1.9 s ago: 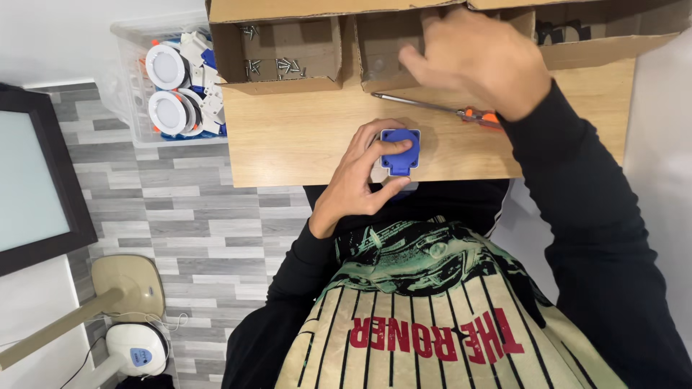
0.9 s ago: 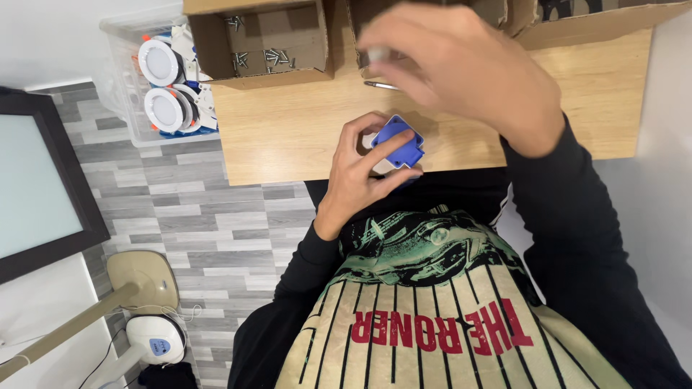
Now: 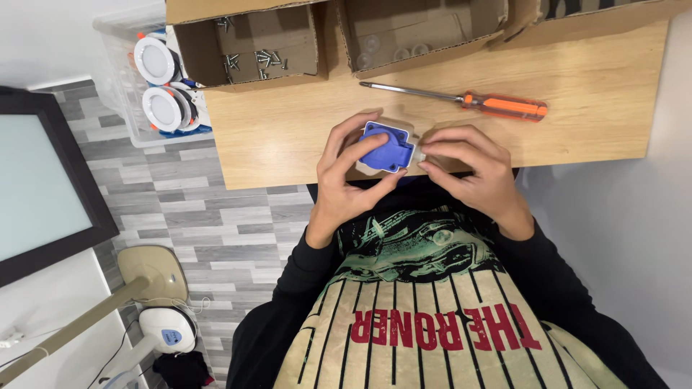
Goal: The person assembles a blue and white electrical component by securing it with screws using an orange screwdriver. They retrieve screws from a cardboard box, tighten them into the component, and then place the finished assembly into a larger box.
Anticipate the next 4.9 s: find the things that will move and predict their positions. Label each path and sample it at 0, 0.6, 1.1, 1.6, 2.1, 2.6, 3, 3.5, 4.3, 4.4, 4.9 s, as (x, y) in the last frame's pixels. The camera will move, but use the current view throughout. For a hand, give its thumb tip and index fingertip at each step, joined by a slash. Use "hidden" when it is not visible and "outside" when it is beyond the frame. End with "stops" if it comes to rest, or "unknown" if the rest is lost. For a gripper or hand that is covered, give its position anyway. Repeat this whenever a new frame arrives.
blue and white electrical socket: (386, 148) (389, 154) (391, 155) (380, 152) (386, 159) (397, 166) (380, 162) (391, 160) (383, 162) (381, 163) (387, 153)
orange-handled screwdriver: (460, 99) (460, 99) (460, 99) (460, 99) (460, 99) (460, 99) (460, 99) (460, 99) (509, 97) (516, 91) (390, 41)
left hand: (409, 168)/(389, 131) (412, 174)/(390, 143) (411, 173)/(391, 146) (403, 173)/(378, 134) (409, 175)/(385, 145) (417, 179)/(401, 163) (405, 180)/(378, 153) (413, 178)/(390, 152) (414, 179)/(383, 149) (413, 182)/(381, 150) (416, 181)/(387, 145)
right hand: (418, 157)/(419, 147) (423, 155)/(428, 145) (427, 151)/(430, 137) (412, 161)/(412, 156) (421, 157)/(428, 150) (437, 140)/(436, 156) (425, 173)/(432, 144) (440, 153)/(445, 136) (596, 112)/(600, 88) (622, 112)/(596, 55) (484, 70)/(490, 14)

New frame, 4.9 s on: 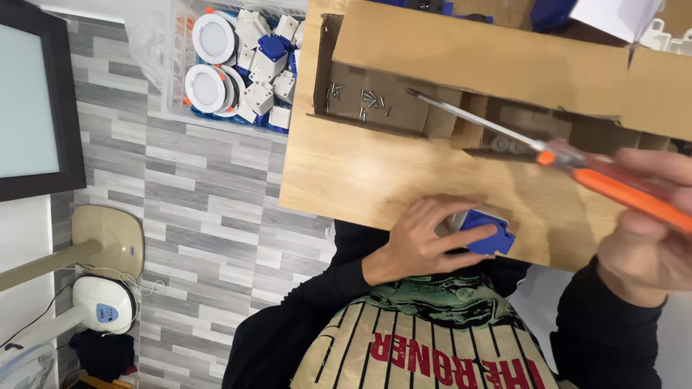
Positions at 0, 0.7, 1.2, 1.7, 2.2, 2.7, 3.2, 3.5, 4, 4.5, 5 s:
blue and white electrical socket: (484, 232) (490, 224) (486, 233) (500, 264) (500, 264) (500, 264) (500, 264) (506, 263) (498, 239) (498, 234) (497, 232)
orange-handled screwdriver: (544, 151) (478, 120) (553, 190) (623, 283) (601, 319) (622, 338) (637, 347) (685, 307) (656, 261) (624, 253) (587, 210)
small silver screw: hidden (386, 86) (425, 133) (457, 231) (450, 278) (466, 301) (483, 321) (538, 301) (571, 279) (573, 271) (544, 242)
left hand: (490, 259)/(489, 227) (498, 247)/(501, 220) (493, 261)/(487, 217) (452, 250)/(448, 219) (446, 268)/(451, 259) (458, 284)/(465, 282) (473, 296)/(478, 293) (494, 284)/(497, 247) (506, 258)/(512, 206) (504, 255)/(511, 209) (502, 253)/(510, 206)
right hand: (643, 217)/(681, 185) (530, 159)/(551, 141) (642, 254)/(687, 236) outside outside outside outside outside outside (680, 269)/outside (553, 213)/(654, 154)

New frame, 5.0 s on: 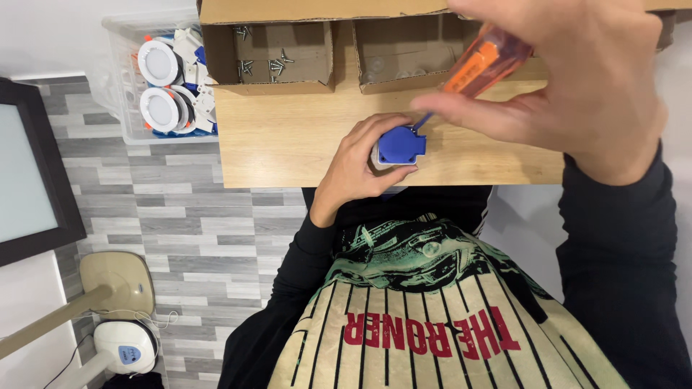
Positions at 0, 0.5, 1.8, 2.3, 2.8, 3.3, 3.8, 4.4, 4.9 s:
orange-handled screwdriver: (451, 92) (448, 107) (451, 112) (450, 115) (451, 112) (446, 121) (448, 125) stops
small silver screw: (413, 130) (422, 126) hidden (431, 126) (432, 125) (428, 127) hidden hidden hidden
right hand: (412, 99)/(465, 7) (463, 125)/(445, 45) (407, 140)/(437, 60) (450, 118)/(437, 68) (452, 130)/(429, 65) (466, 143)/(444, 89) (405, 154)/(439, 83) (443, 139)/(451, 93) (491, 129)/(442, 104)

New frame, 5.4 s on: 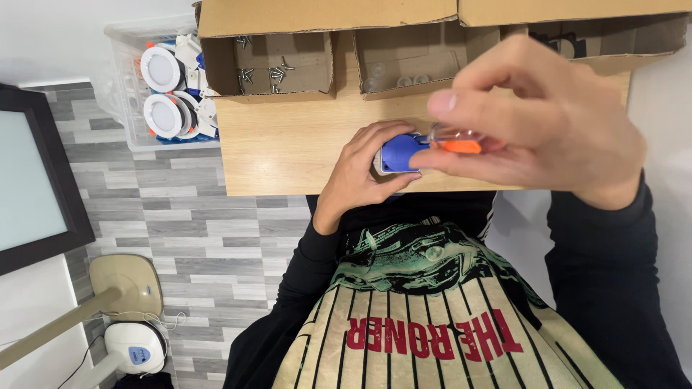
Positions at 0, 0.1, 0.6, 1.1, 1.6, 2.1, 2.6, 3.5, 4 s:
orange-handled screwdriver: (441, 138) (440, 141) (443, 143) (442, 143) (431, 140) (437, 143) (363, 90) (330, 73) (436, 119)
small silver screw: hidden hidden hidden hidden hidden (400, 149) (416, 139) stops
small silver screw: hidden hidden hidden hidden hidden hidden hidden (253, 62) (297, 92)
left hand: (421, 178)/(412, 131) (418, 173)/(412, 130) (422, 177)/(412, 130) (422, 178)/(414, 129) (418, 179)/(409, 130) (419, 183)/(409, 133) (419, 183)/(411, 133) (418, 185)/(406, 131) (327, 144)/(308, 118)
right hand: (411, 161)/(429, 104) (408, 169)/(426, 103) (489, 138)/(444, 131) (459, 148)/(434, 123) (474, 138)/(442, 137) (453, 164)/(501, 84) (415, 101)/(435, 57) (362, 94)/(381, 75) (491, 140)/(553, 128)

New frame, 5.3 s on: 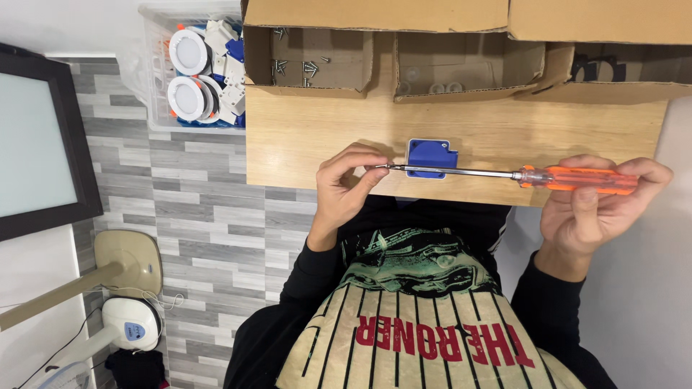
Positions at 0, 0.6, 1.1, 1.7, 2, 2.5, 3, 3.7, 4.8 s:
orange-handled screwdriver: (519, 176) (520, 175) (522, 176) (583, 208) (585, 188) (539, 183) (504, 169) (511, 174) (498, 185)
small silver screw: (383, 166) (392, 168) (397, 169) (434, 197) (447, 176) (451, 174) stops
left hand: (388, 171)/(385, 162) (390, 172)/(388, 166) (391, 173)/(393, 172) (429, 225)/(427, 196) (430, 188)/(433, 145) (425, 186)/(439, 145) (432, 188)/(444, 144) (436, 190)/(444, 146) (438, 190)/(445, 147)
right hand: (586, 184)/(624, 174) (586, 182)/(622, 169) (590, 181)/(627, 169) outside/(669, 191) outside/(678, 166) (616, 202)/(598, 160) (543, 190)/(587, 123) (561, 190)/(591, 149) (570, 203)/(510, 175)

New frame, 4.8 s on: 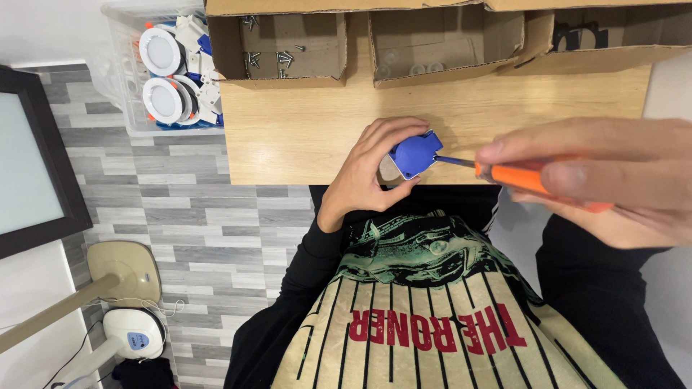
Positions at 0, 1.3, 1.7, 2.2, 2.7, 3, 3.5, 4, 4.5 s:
orange-handled screwdriver: (482, 168) (478, 159) (479, 159) (474, 154) (475, 160) (471, 172) (469, 164) (475, 172) (468, 166)
right hand: (556, 182)/(494, 156) (483, 191)/(515, 132) (484, 218)/(505, 140) (495, 182)/(499, 109) (508, 190)/(495, 152) (533, 200)/(498, 160) (471, 184)/(488, 154) (520, 179)/(505, 156) (473, 162)/(532, 192)

